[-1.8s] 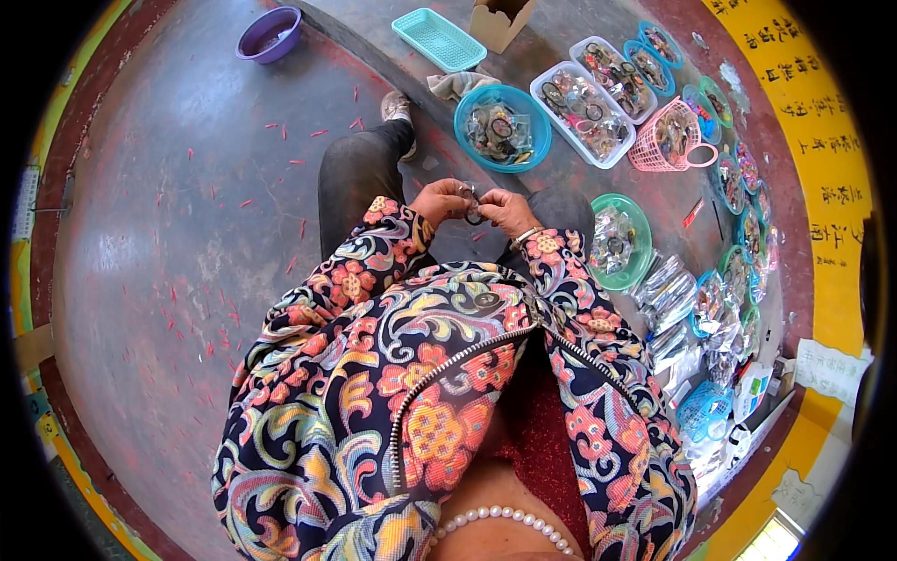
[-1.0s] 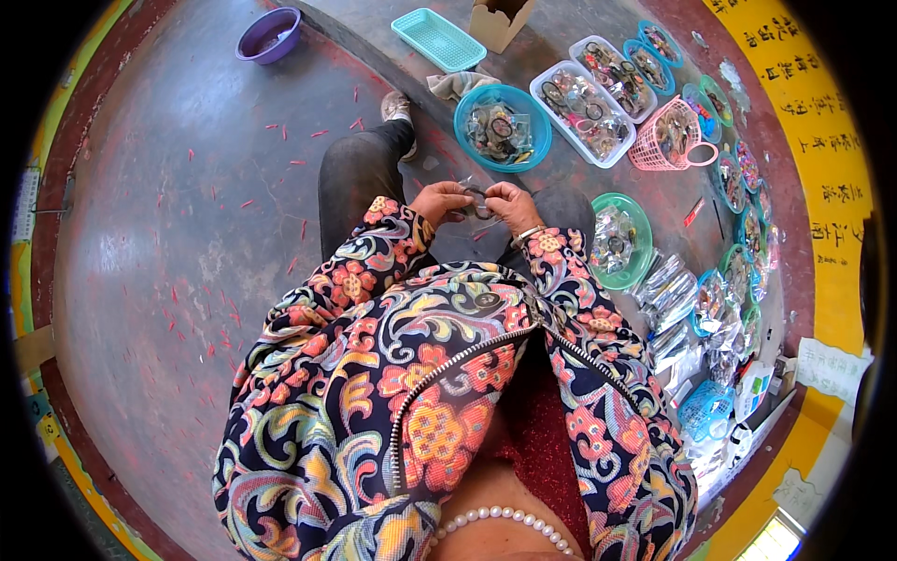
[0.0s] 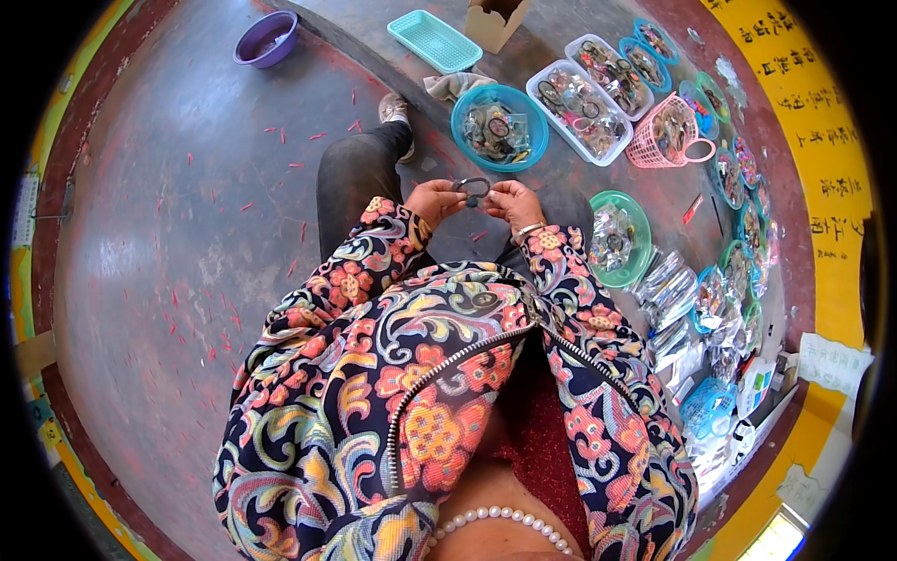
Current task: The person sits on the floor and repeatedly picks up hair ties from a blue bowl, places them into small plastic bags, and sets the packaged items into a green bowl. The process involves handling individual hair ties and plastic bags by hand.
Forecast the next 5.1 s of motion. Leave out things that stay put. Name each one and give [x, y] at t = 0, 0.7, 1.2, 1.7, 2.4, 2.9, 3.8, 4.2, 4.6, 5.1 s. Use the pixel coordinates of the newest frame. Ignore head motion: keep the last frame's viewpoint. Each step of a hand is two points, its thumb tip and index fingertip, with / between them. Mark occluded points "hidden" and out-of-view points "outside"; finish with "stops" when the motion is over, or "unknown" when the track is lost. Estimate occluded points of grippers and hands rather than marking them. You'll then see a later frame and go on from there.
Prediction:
black hair tie in clear bag: [472, 191] [474, 190] [639, 250] [625, 238] hidden hidden hidden hidden hidden hidden
black hair tie in clear bag: hidden hidden hidden hidden hidden hidden hidden hidden [508, 131] [482, 166]
left hand: [461, 192]/[462, 190] [445, 177]/[456, 185] [446, 179]/[454, 192] [443, 184]/[448, 195] [377, 131]/[388, 135] [380, 167]/[375, 152] [372, 177]/[372, 164] [377, 176]/[376, 161] [379, 171]/[377, 156] [444, 173]/[439, 162]
right hand: [493, 191]/[491, 189] [502, 189]/[498, 190] [643, 247]/[639, 244] [630, 249]/[622, 246] [588, 146]/[583, 145] [502, 135]/[499, 147] [500, 129]/[501, 132] [504, 140]/[506, 143] [512, 126]/[510, 128] [503, 176]/[500, 173]

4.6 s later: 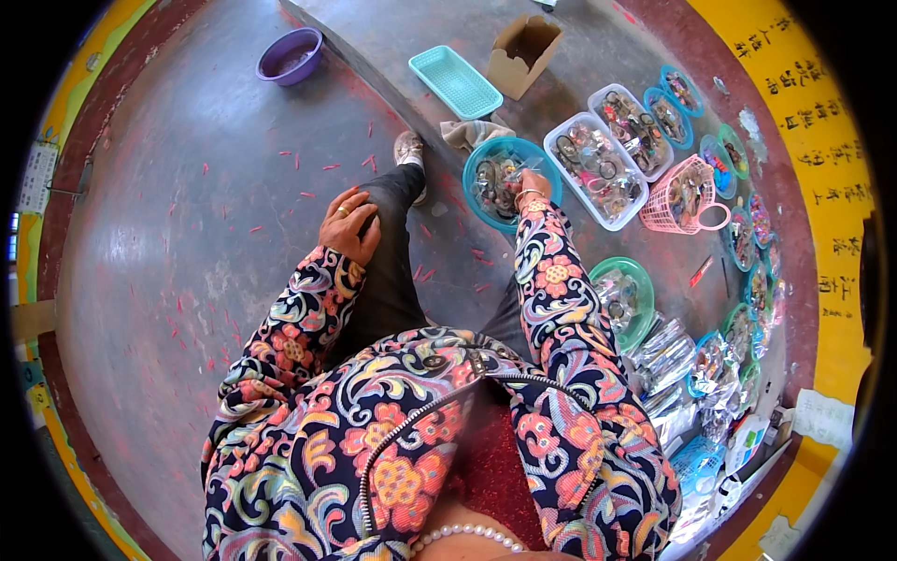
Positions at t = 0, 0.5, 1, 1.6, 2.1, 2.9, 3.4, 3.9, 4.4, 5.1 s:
black hair tie in clear bag: [516, 180] [480, 221] [473, 244] [470, 246] [467, 255] [469, 247] [468, 249] [469, 256] [471, 263] [635, 295]
left hand: [371, 219]/[371, 204] [437, 229]/[435, 215] [453, 247]/[455, 245] [452, 241]/[458, 243] [454, 245]/[453, 245] [458, 250]/[465, 249] [459, 257]/[467, 255] [459, 260]/[466, 258] [456, 262]/[462, 261] [450, 255]/[453, 257]
right hand: [521, 175]/[519, 177] [500, 235]/[498, 231] [485, 250]/[483, 247] [481, 255]/[479, 254] [474, 262]/[471, 263] [479, 261]/[478, 266] [470, 267]/[473, 274] [484, 254]/[483, 253] [488, 255]/[485, 255] [644, 309]/[641, 309]

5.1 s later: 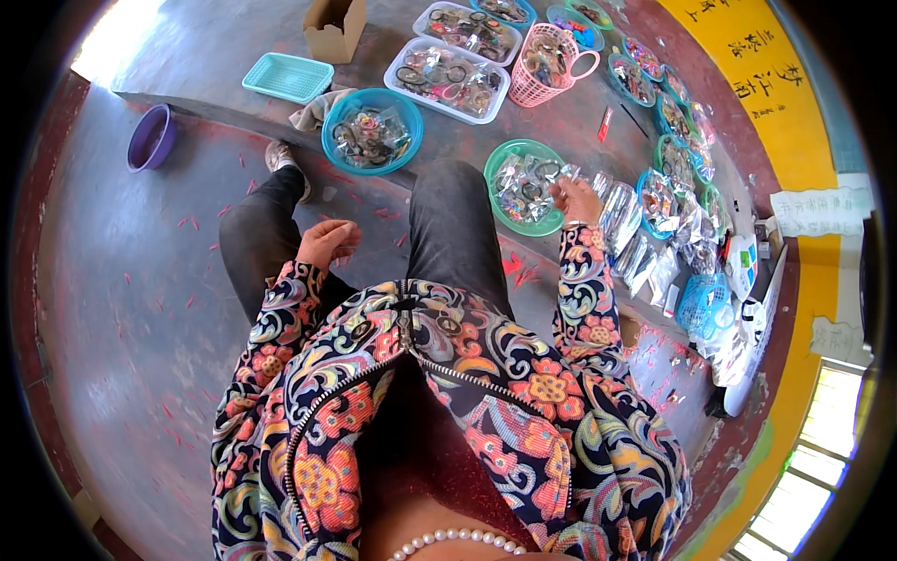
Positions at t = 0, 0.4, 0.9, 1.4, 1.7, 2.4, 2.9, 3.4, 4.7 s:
black hair tie in clear bag: [548, 174] [522, 186] [515, 205] hidden hidden hidden hidden [499, 209] [499, 209]
dark hair tie with charm in clear bag: hidden hidden hidden hidden hidden [361, 143] [349, 149] [337, 203] [351, 209]
left hand: [347, 225]/[353, 226] [344, 228]/[350, 230] [347, 228]/[353, 231] [354, 228]/[360, 232] [356, 229]/[362, 233] [365, 234]/[371, 237] [347, 213]/[359, 216] [328, 207]/[334, 205] [356, 223]/[357, 217]
right hand: [560, 180]/[557, 181] [532, 199]/[531, 197] [530, 201]/[530, 195] [467, 133]/[465, 128] [366, 160]/[358, 156] [360, 158]/[359, 150] [376, 165]/[364, 155] [382, 209]/[372, 199] [368, 217]/[367, 217]

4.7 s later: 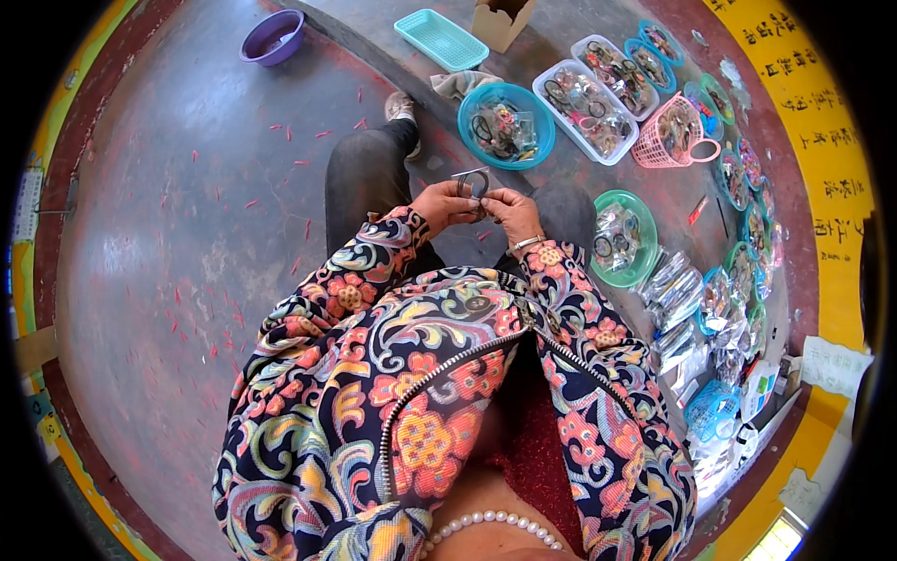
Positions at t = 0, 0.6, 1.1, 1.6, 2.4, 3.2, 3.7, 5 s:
dark hair tie with charm in clear bag: [472, 187] [468, 179] [475, 175] [467, 184] [468, 192] [475, 208] [471, 208] [464, 213]
left hand: [472, 201]/[474, 196] [447, 186]/[463, 171] [442, 175]/[446, 156] [461, 182]/[465, 182] [463, 186]/[466, 186] [470, 196]/[472, 196] [462, 185]/[465, 190] [465, 184]/[468, 189]
right hand: [485, 201]/[483, 200] [505, 182]/[492, 194] [498, 190]/[491, 195] [484, 205]/[480, 209] [482, 208]/[479, 215] [491, 198]/[489, 200] [488, 198]/[486, 200] [484, 201]/[482, 204]

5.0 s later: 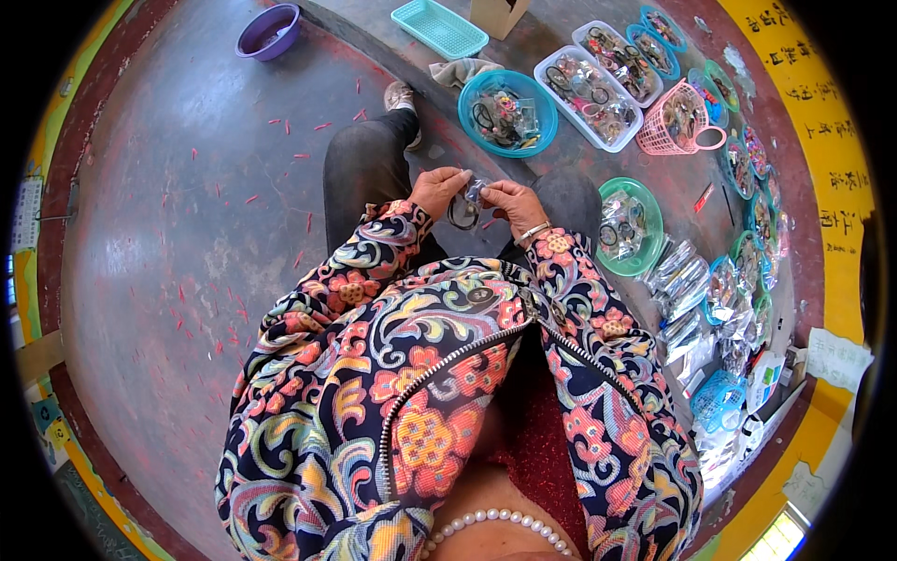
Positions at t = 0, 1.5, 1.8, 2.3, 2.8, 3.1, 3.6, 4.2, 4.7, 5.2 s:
dark hair tie with charm in clear bag: [467, 203] [476, 210] [482, 195] [484, 190] [487, 186] [605, 179] [623, 234] hidden hidden hidden
left hand: [466, 174]/[470, 179] [481, 211]/[477, 209] [480, 206]/[478, 198] [478, 204]/[482, 198] [472, 200]/[478, 193] [465, 189]/[470, 190] [462, 189]/[467, 191] [470, 191]/[472, 195] [470, 192]/[473, 195] [474, 198]/[476, 203]
right hand: [486, 191]/[484, 194] [493, 186]/[489, 188] [503, 178]/[499, 181] [512, 173]/[504, 180] [514, 179]/[510, 181] [627, 202]/[622, 201] [617, 260]/[613, 265] [620, 248]/[620, 243] [550, 135]/[547, 126] [510, 147]/[507, 145]

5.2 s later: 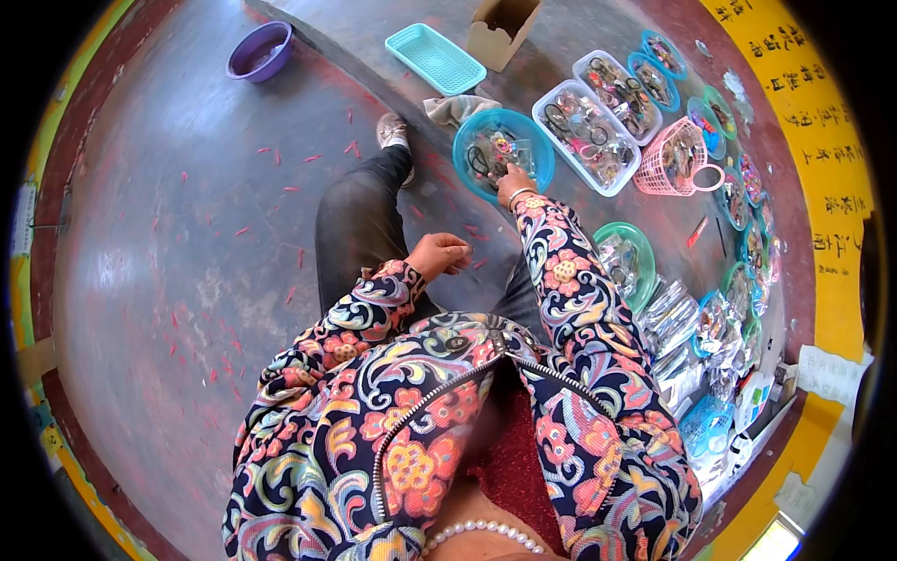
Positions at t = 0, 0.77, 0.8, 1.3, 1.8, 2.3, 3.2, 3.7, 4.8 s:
black looped hair tie in clear bag: [479, 160] [479, 151] [480, 151] [477, 159] [476, 177] [472, 215] [472, 216] [475, 218] [463, 245]
left hand: [467, 247]/[468, 250] [466, 249]/[467, 253] [466, 250]/[467, 253] [469, 252]/[470, 255] [462, 229]/[467, 234] [462, 229]/[464, 236] [457, 225]/[461, 232] [459, 230]/[464, 233] [455, 223]/[457, 229]
right hand: [505, 188]/[502, 185] [478, 176]/[478, 173] [476, 176]/[475, 173] [472, 174]/[480, 177] [504, 182]/[488, 182] [499, 225]/[493, 219] [479, 243]/[479, 245] [490, 228]/[483, 227] [482, 231]/[476, 235]

